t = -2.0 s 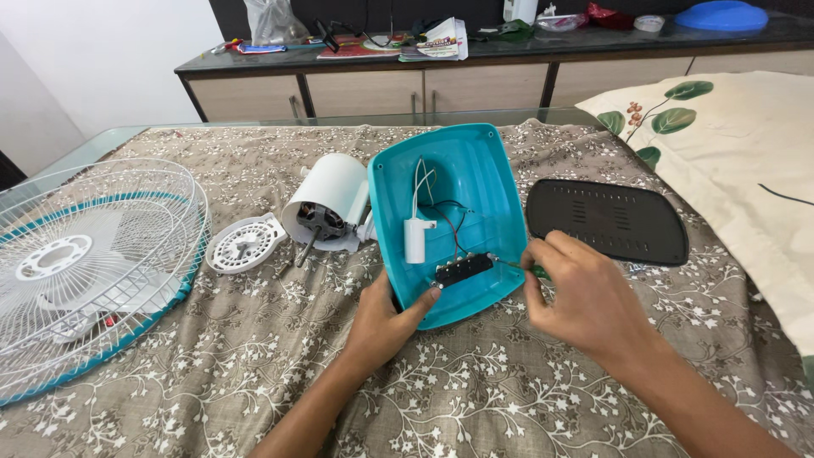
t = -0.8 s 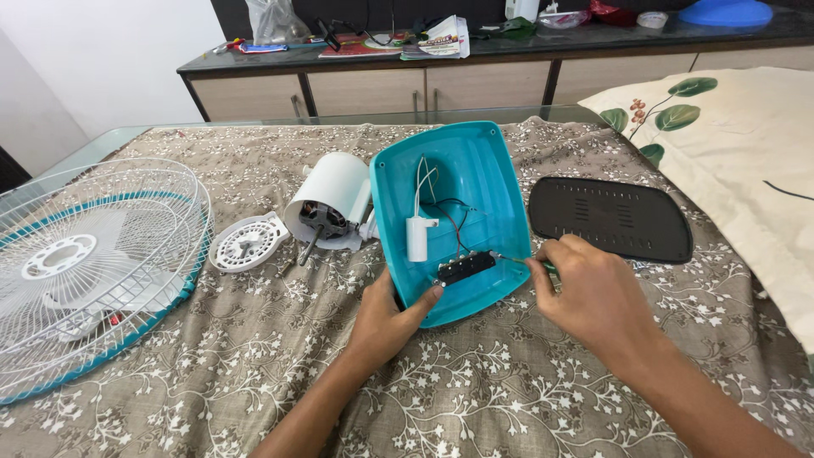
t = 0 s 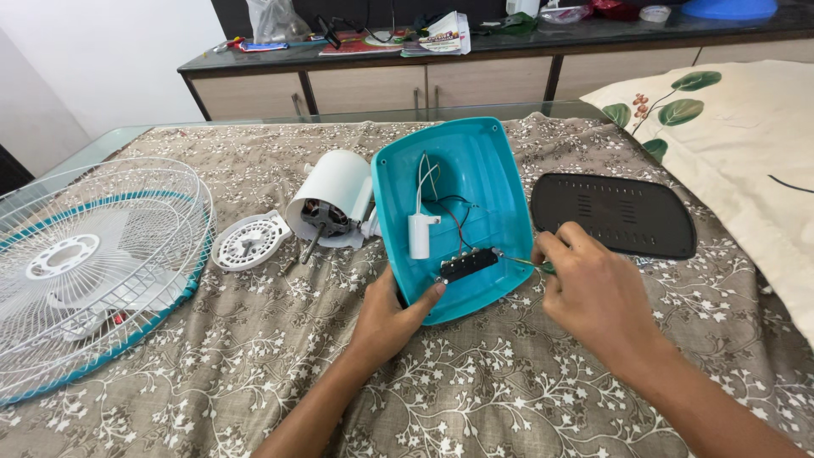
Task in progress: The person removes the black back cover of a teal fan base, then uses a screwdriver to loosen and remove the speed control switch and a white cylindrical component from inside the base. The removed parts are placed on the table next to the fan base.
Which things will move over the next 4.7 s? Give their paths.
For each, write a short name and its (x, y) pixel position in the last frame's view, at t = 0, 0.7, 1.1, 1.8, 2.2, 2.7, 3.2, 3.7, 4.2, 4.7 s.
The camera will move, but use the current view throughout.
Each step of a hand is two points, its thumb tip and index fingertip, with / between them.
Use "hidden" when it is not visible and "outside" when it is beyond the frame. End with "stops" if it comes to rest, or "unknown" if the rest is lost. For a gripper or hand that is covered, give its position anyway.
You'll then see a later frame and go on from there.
green-handled screwdriver: (539, 266) (531, 266) (520, 266) (522, 268) (534, 273) (672, 251) (676, 254) (685, 244) (511, 253) (481, 295)
right hand: (558, 277)/(542, 258) (510, 263)/(517, 250) (496, 263)/(511, 256) (506, 268)/(507, 249) (525, 279)/(519, 264) (653, 286)/(662, 275) (664, 288)/(664, 276) (668, 275)/(668, 267) (515, 268)/(510, 247) (481, 300)/(475, 296)

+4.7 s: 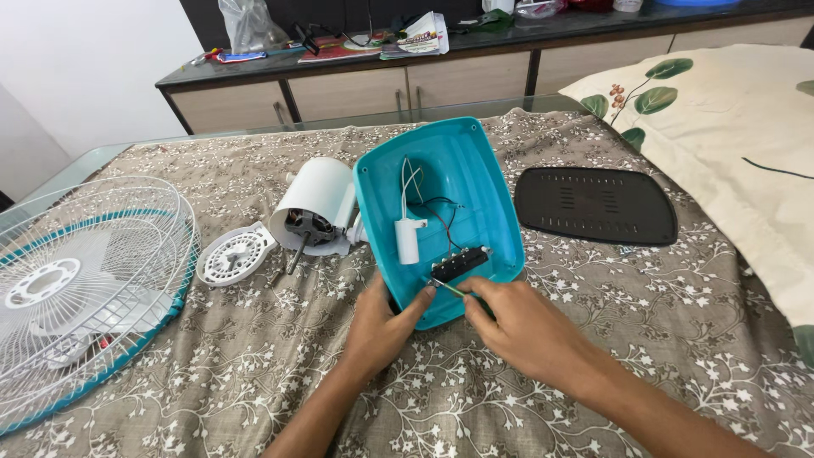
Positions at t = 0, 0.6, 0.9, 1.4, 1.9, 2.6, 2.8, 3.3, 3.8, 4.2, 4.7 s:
green-handled screwdriver: (466, 296) (458, 299) (464, 297) (468, 295) (464, 292) (446, 286) (443, 286) (472, 294) (474, 298) (478, 294) (478, 290)
right hand: (466, 302)/(460, 297) (465, 299)/(451, 307) (470, 291)/(452, 310) (473, 287)/(457, 306) (469, 287)/(459, 292) (457, 299)/(452, 289) (455, 300)/(454, 292) (463, 299)/(476, 290) (462, 307)/(462, 296) (464, 290)/(482, 283) (459, 297)/(481, 291)

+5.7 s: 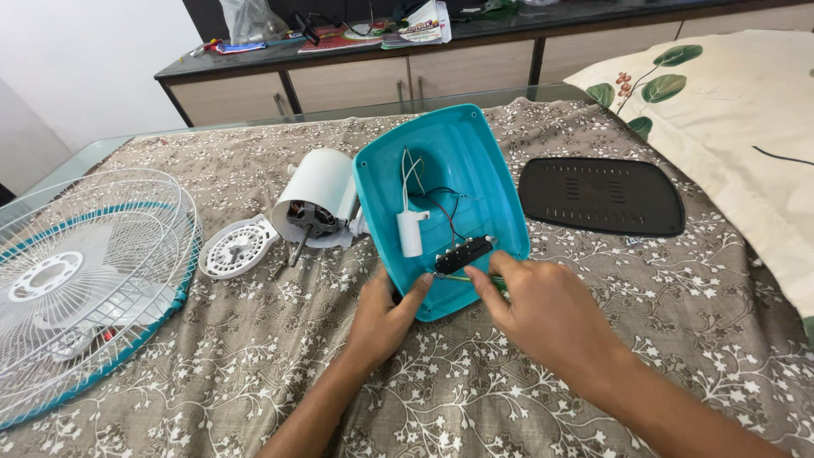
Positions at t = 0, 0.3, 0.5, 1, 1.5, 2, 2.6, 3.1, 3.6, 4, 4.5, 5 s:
green-handled screwdriver: (485, 281) (481, 282) (479, 283) (462, 286) (478, 286) (468, 290) (481, 286) (468, 289) (484, 283) (466, 283) stops
right hand: (468, 276)/(494, 282) (466, 291)/(490, 288) (465, 295)/(478, 282) (464, 306)/(465, 286) (463, 292)/(486, 285) (467, 306)/(467, 290) (465, 289)/(489, 292) (469, 302)/(468, 287) (468, 285)/(489, 277) (465, 293)/(477, 288) (479, 313)/(463, 294) (466, 289)/(480, 284)

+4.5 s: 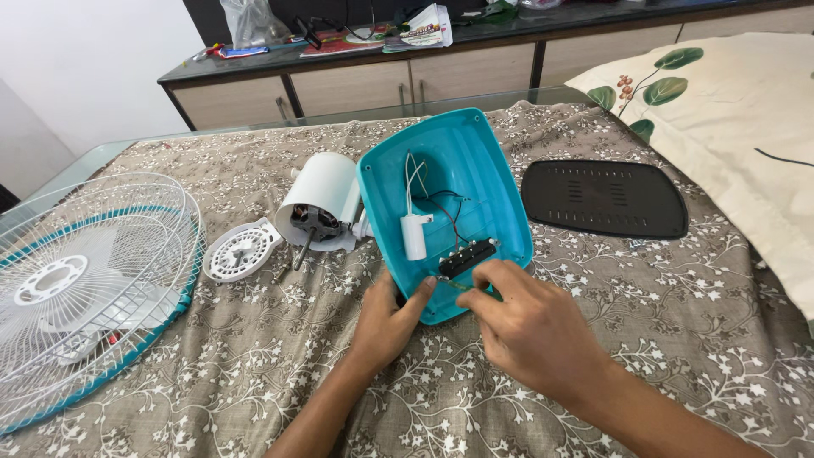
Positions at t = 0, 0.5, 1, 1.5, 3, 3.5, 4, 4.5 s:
green-handled screwdriver: (471, 290) (476, 286) (458, 284) (474, 288) (485, 301) (475, 296) (474, 297) (625, 242)
right hand: (484, 317)/(467, 298) (471, 293)/(484, 288) (474, 310)/(464, 292) (471, 305)/(473, 277) (459, 301)/(463, 274) (458, 299)/(456, 276) (464, 302)/(459, 277) (597, 269)/(601, 259)

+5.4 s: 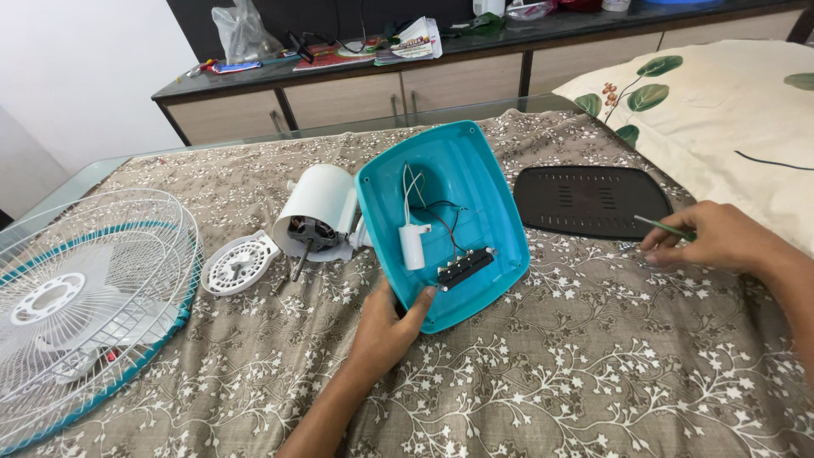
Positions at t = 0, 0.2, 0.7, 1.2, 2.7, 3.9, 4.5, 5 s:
green-handled screwdriver: (669, 229) (628, 223) (599, 296) stops
black speed control switch: (466, 267) (466, 267) (466, 267) (466, 267) (467, 267) (458, 275) (445, 273) (450, 275)
left hand: (431, 292)/(418, 288) (431, 292)/(418, 289) (430, 292)/(417, 287) (431, 291)/(418, 280) (428, 291)/(418, 285) (417, 296)/(412, 282) (433, 288)/(401, 255) (434, 293)/(407, 268)
right hand: (649, 264)/(653, 252) (612, 237)/(616, 235) (559, 267)/(566, 253) (508, 261)/(504, 237) (503, 263)/(494, 246) (490, 275)/(490, 261) (468, 266)/(468, 246) (445, 257)/(456, 250)

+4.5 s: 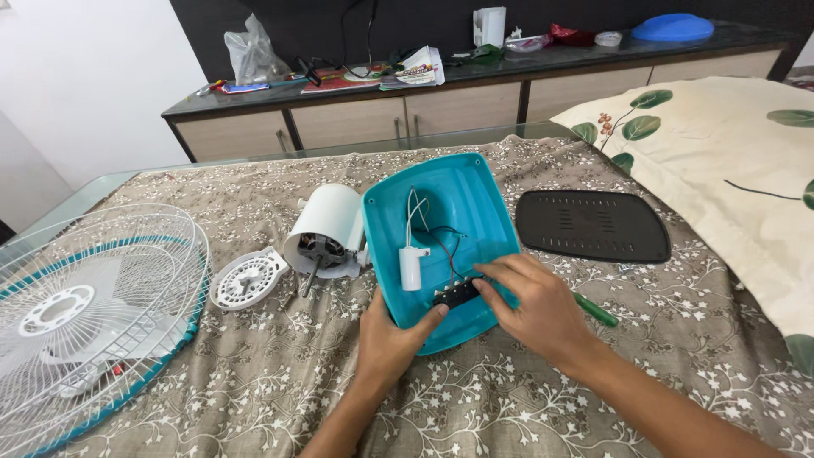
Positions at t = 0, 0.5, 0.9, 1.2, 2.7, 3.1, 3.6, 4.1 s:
left hand: (443, 308)/(410, 275) (444, 312)/(417, 287) (408, 288)/(359, 268) (437, 298)/(422, 282) (460, 306)/(451, 283) stops
right hand: (477, 286)/(477, 267) (454, 277)/(463, 271) (456, 269)/(459, 268) (454, 265)/(458, 270) (447, 268)/(449, 273) (446, 267)/(450, 274) (451, 261)/(453, 271) (469, 278)/(449, 275)

